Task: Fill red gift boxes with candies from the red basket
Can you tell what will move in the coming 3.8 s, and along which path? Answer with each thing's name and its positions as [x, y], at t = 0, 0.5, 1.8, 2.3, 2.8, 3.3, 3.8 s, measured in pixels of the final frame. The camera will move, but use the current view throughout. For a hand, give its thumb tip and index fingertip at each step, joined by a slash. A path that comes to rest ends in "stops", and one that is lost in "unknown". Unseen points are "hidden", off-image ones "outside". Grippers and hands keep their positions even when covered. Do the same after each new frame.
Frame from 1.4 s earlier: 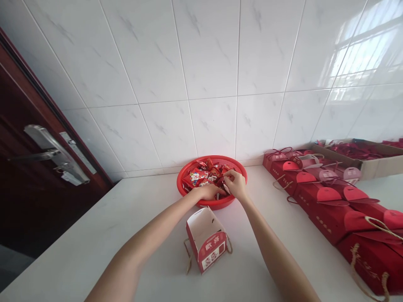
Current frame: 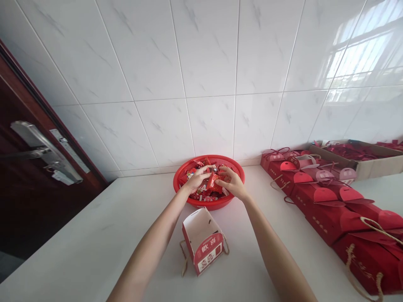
red-orange candy packet: [213, 182] [218, 176] [223, 171] stops
left hand: [213, 174]/[216, 166] [209, 173]/[204, 164] [202, 193]/[202, 183] [204, 195]/[203, 190] unknown
right hand: [216, 181]/[217, 170] [221, 175]/[220, 170] [225, 174]/[227, 169] [225, 174]/[227, 170] [224, 174]/[227, 170] [225, 174]/[227, 170] [226, 171]/[227, 168]

